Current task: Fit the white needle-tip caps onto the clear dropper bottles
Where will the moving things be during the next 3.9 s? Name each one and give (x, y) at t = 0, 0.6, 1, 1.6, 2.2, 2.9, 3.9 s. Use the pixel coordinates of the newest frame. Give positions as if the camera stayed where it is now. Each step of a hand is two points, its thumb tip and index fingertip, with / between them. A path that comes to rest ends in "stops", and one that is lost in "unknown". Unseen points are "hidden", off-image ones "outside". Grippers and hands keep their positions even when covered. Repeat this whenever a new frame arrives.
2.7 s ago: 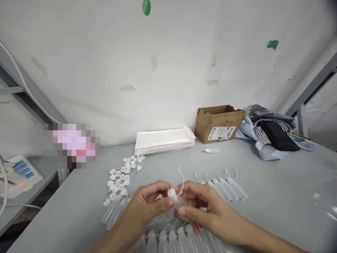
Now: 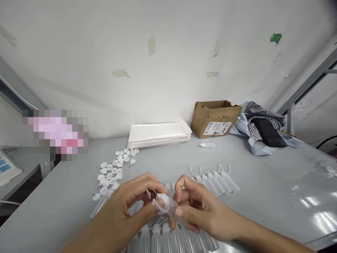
clear dropper bottle: (176, 212) (172, 215) (183, 204) (178, 199) (177, 194) (202, 150) (207, 150)
white needle-tip cap: (162, 200) (159, 209) (166, 201) (163, 193) (163, 191) (191, 146) (199, 147)
left hand: (166, 199)/(167, 202) (164, 210)/(159, 218) (169, 196)/(157, 220) (170, 187)/(159, 218) (168, 187)/(161, 209) (135, 162)/(137, 158) (135, 163)/(136, 166)
right hand: (175, 211)/(182, 203) (169, 221)/(181, 212) (174, 216)/(176, 201) (175, 207)/(172, 200) (169, 202)/(169, 200) (197, 148)/(199, 160) (201, 147)/(196, 146)

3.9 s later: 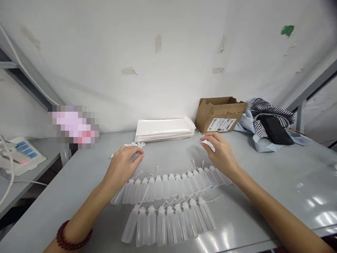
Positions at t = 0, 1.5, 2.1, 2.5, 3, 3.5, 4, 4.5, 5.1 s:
clear dropper bottle: (207, 215) (211, 200) (182, 167) (180, 167) (176, 169) (178, 174) (180, 182) (178, 180) (177, 177)
white needle-tip cap: hidden (159, 168) (165, 169) (164, 168) (163, 169) (164, 172) (166, 178) (166, 173) (166, 174)
left hand: (142, 153)/(142, 157) (162, 168)/(159, 166) (168, 169)/(166, 170) (168, 167)/(166, 168) (168, 171)/(165, 172) (169, 174)/(169, 175) (170, 180)/(172, 180) (167, 182)/(170, 165) (167, 176)/(166, 190)
right hand: (203, 141)/(199, 140) (211, 216)/(200, 191) (194, 166)/(179, 161) (189, 161)/(178, 163) (179, 166)/(171, 167) (181, 160)/(172, 179) (177, 175)/(181, 197) (174, 184)/(176, 190) (178, 179)/(179, 187)

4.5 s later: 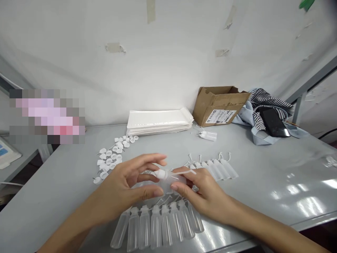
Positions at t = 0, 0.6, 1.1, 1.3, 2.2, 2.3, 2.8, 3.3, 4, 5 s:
clear dropper bottle: (175, 180) (174, 177) (173, 181) (174, 183) (174, 178) (174, 178) (205, 140) stops
white needle-tip cap: (161, 174) (161, 174) (162, 178) (163, 181) (165, 176) (165, 176) (195, 140) stops
white needle-tip cap: hidden hidden hidden hidden hidden hidden hidden (118, 160) (127, 153) (124, 157)
left hand: (162, 183)/(166, 163) (163, 175)/(161, 190) (164, 173)/(155, 201) (166, 176)/(157, 202) (169, 173)/(160, 195) (169, 173)/(162, 193) (116, 150)/(114, 153) (120, 160)/(118, 163) (128, 155)/(125, 155) (126, 158)/(123, 160)
right hand: (170, 184)/(173, 190) (175, 179)/(176, 186) (174, 182)/(178, 193) (174, 174)/(188, 194) (172, 183)/(170, 180) (173, 183)/(169, 180) (202, 140)/(201, 147) (203, 136)/(203, 142) (198, 223)/(190, 211) (203, 236)/(186, 203)

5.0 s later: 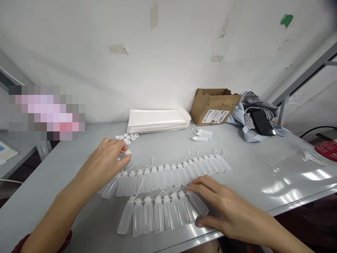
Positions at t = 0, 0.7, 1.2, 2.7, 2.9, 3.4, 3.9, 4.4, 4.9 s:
clear dropper bottle: (198, 203) (199, 201) (175, 167) (172, 159) (172, 161) (174, 159) (177, 167) (182, 167) (177, 165)
white needle-tip cap: (127, 153) (130, 150) (157, 159) (160, 162) (161, 164) (161, 163) (164, 165) (171, 165) (164, 162)
left hand: (129, 154)/(126, 156) (133, 152)/(129, 154) (160, 161)/(155, 163) (166, 165)/(160, 170) (165, 169)/(159, 171) (162, 168)/(164, 167) (166, 172)/(168, 169) (164, 172)/(173, 171) (167, 163)/(166, 164)
right hand: (201, 221)/(186, 193) (200, 218)/(191, 187) (171, 183)/(168, 149) (178, 152)/(168, 160) (176, 151)/(173, 164) (174, 158)/(171, 162) (175, 163)/(184, 179) (178, 154)/(196, 183) (175, 170)/(171, 164)

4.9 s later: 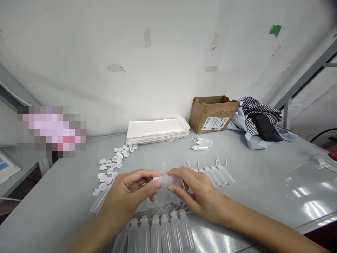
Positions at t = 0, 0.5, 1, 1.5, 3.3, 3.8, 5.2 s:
clear dropper bottle: (172, 181) (177, 189) (173, 185) (176, 183) (202, 150) (200, 151) (200, 151)
white needle-tip cap: (157, 181) (164, 192) (159, 185) (161, 183) (193, 146) stops
clear dropper bottle: (186, 233) (186, 233) (186, 233) (186, 233) (186, 233) (186, 233) (181, 210)
white needle-tip cap: hidden hidden hidden hidden (97, 197) (102, 190) (141, 178)
left hand: (163, 180)/(163, 180) (165, 196)/(169, 193) (160, 177)/(157, 204) (162, 186)/(164, 191) (98, 194)/(92, 199) (101, 190)/(98, 193) (145, 177)/(141, 180)
right hand: (171, 187)/(168, 179) (172, 174)/(187, 196) (175, 194)/(170, 178) (177, 182)/(170, 185) (193, 146)/(193, 149) outside/(195, 222) (186, 232)/(170, 185)

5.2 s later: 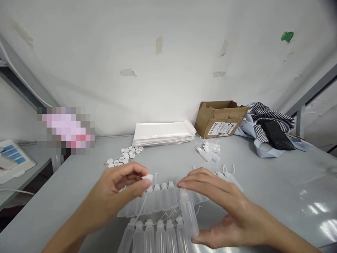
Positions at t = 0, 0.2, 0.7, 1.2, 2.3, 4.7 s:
clear dropper bottle: (189, 215) (182, 224) (177, 225) (179, 224) (173, 189) (179, 185)
white needle-tip cap: (148, 179) (165, 193) (167, 195) (165, 195) (157, 181) hidden
left hand: (152, 178)/(148, 182) (169, 194)/(165, 198) (172, 193)/(166, 203) (170, 193)/(164, 203) (162, 177)/(160, 187) unknown
right hand: (193, 238)/(178, 188) (187, 250)/(170, 198) outside/(163, 199) outside/(170, 197) (188, 199)/(173, 187) (180, 178)/(187, 198)

